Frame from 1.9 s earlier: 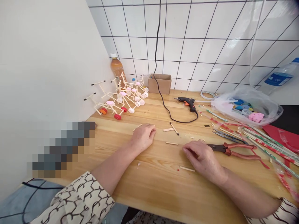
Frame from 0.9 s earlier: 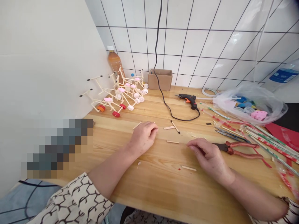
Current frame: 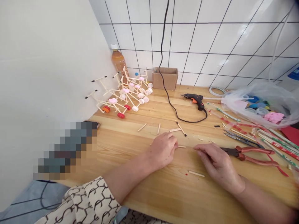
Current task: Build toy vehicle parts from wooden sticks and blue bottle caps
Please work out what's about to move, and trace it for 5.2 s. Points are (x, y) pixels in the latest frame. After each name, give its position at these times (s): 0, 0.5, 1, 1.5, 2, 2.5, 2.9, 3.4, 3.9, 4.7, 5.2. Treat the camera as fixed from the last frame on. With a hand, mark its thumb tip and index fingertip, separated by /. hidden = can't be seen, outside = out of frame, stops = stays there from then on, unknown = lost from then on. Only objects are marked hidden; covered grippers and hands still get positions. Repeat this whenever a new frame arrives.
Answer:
short wooden stick: (180, 147) (188, 156) (189, 151) (193, 152) (189, 153) (189, 155) (189, 156) (191, 157) (195, 157) hidden hidden
short wooden stick: (159, 128) (159, 128) (160, 128) (182, 140) (188, 150) (187, 154) (187, 155) (184, 152) (184, 152) (187, 158) (186, 159)
short wooden stick: (197, 174) (197, 174) (197, 174) (197, 174) (197, 174) (197, 174) (197, 174) (197, 174) (193, 175) (189, 159) (188, 160)
left hand: (176, 145)/(176, 148) (182, 155)/(181, 159) (163, 129)/(160, 130) (179, 139)/(177, 144) (190, 152)/(187, 153) (191, 155)/(187, 157) (191, 157)/(186, 156) (186, 152)/(182, 153) (187, 151)/(185, 150) (191, 159)/(188, 157) (189, 159)/(187, 159)
right hand: (200, 151)/(195, 151) (192, 157)/(189, 159) (191, 154)/(190, 157) (193, 153)/(192, 157) (188, 154)/(189, 159) (187, 155)/(189, 159) (187, 157)/(191, 161) (195, 159)/(193, 163) (199, 174)/(201, 183) (188, 157)/(191, 163) (187, 157)/(191, 163)

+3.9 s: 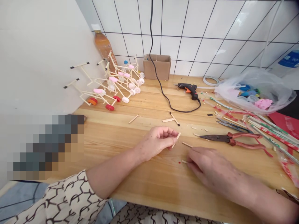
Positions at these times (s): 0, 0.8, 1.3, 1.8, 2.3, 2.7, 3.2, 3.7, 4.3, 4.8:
short wooden stick: (176, 140) (180, 146) (179, 147) (179, 147) (178, 147) (150, 117) stops
short wooden stick: (186, 162) (182, 147) (181, 148) (181, 148) (181, 148) (179, 151) (180, 149) (180, 149) (180, 149) hidden
left hand: (180, 140)/(178, 138) (184, 147)/(181, 145) (182, 147)/(180, 147) (182, 149)/(180, 149) (179, 146)/(178, 146) (150, 118)/(151, 119) (154, 121)/(156, 120) (161, 131)/(163, 133) (167, 138)/(168, 140) (196, 169)/(192, 170)
right hand: (192, 161)/(194, 169) (180, 144)/(184, 151) (179, 145)/(184, 151) (179, 146)/(183, 151) (183, 147)/(185, 151) (185, 154)/(182, 160) (184, 149)/(182, 153) (185, 149)/(181, 153) (185, 149)/(181, 152) (185, 155)/(183, 158)

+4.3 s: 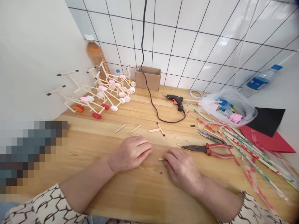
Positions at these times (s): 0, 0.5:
left hand: (150, 149)/(152, 151) (174, 179)/(171, 181)

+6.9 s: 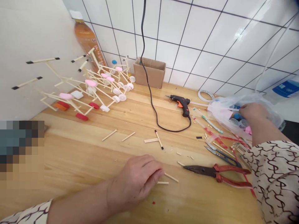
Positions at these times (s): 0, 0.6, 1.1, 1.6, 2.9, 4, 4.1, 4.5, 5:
blue bottle cap: (259, 114) (256, 129) (179, 200) (173, 182) (171, 176) (172, 177) (171, 177) (172, 181) (170, 179)
blue bottle cap: (237, 116) (239, 116) (163, 183) (163, 183) (165, 173) (166, 175) (165, 175) (166, 178) (166, 174)
left hand: (160, 171)/(162, 174) (162, 174)/(165, 174) (169, 196)/(173, 176) (164, 190)/(173, 175) (168, 184)/(173, 164) (168, 189)/(174, 169) (168, 189)/(174, 171) (169, 192)/(173, 175) (169, 188)/(170, 176)
right hand: (238, 109)/(234, 110) (240, 116)/(245, 122) (172, 183)/(167, 182) (178, 177)/(170, 169) (172, 185)/(170, 169) (173, 186)/(170, 169) (173, 186)/(169, 168) (174, 189)/(171, 171) (174, 184)/(168, 172)

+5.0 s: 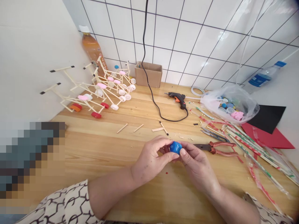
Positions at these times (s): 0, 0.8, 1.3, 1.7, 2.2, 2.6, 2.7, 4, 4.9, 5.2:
blue bottle cap: (178, 148) (178, 148) (178, 148) (178, 148) (178, 148) (178, 150) (178, 150) (177, 152) (184, 155) (184, 155)
blue bottle cap: (174, 147) (175, 147) (173, 146) (173, 146) (173, 147) (173, 149) (173, 149) (172, 152) (180, 153) (180, 154)
left hand: (178, 155)/(177, 148) (174, 149)/(181, 145) (173, 149)/(179, 145) (173, 149)/(179, 142) (173, 150)/(180, 142) (173, 152)/(178, 145) (174, 152)/(179, 146) (171, 155)/(179, 145) (182, 164)/(185, 146) (183, 166)/(186, 147)
right hand: (181, 150)/(175, 145) (181, 147)/(175, 145) (181, 148)/(175, 144) (180, 149)/(175, 143) (180, 151)/(176, 143) (179, 153)/(176, 146) (179, 154)/(176, 147) (177, 159)/(170, 143) (187, 152)/(177, 145) (187, 151)/(177, 146)

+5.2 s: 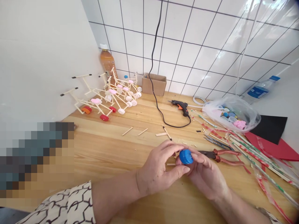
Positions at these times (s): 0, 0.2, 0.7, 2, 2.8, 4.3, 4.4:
blue bottle cap: (188, 157) (186, 158) (183, 158) (184, 154) (188, 162) (221, 134) (221, 134)
blue bottle cap: (184, 156) (182, 157) (179, 157) (180, 154) (183, 159) (196, 139) (196, 139)
left hand: (187, 169)/(190, 149) (187, 168)/(189, 149) (186, 167)/(189, 153) (178, 142)/(182, 157) (187, 164)/(192, 155) (203, 148)/(198, 142) (200, 146)/(197, 141)
right hand: (191, 154)/(182, 149) (189, 156)/(181, 152) (186, 157)/(179, 149) (186, 158)/(181, 151) (192, 163)/(185, 165) (227, 133)/(222, 132) (228, 133)/(223, 132)

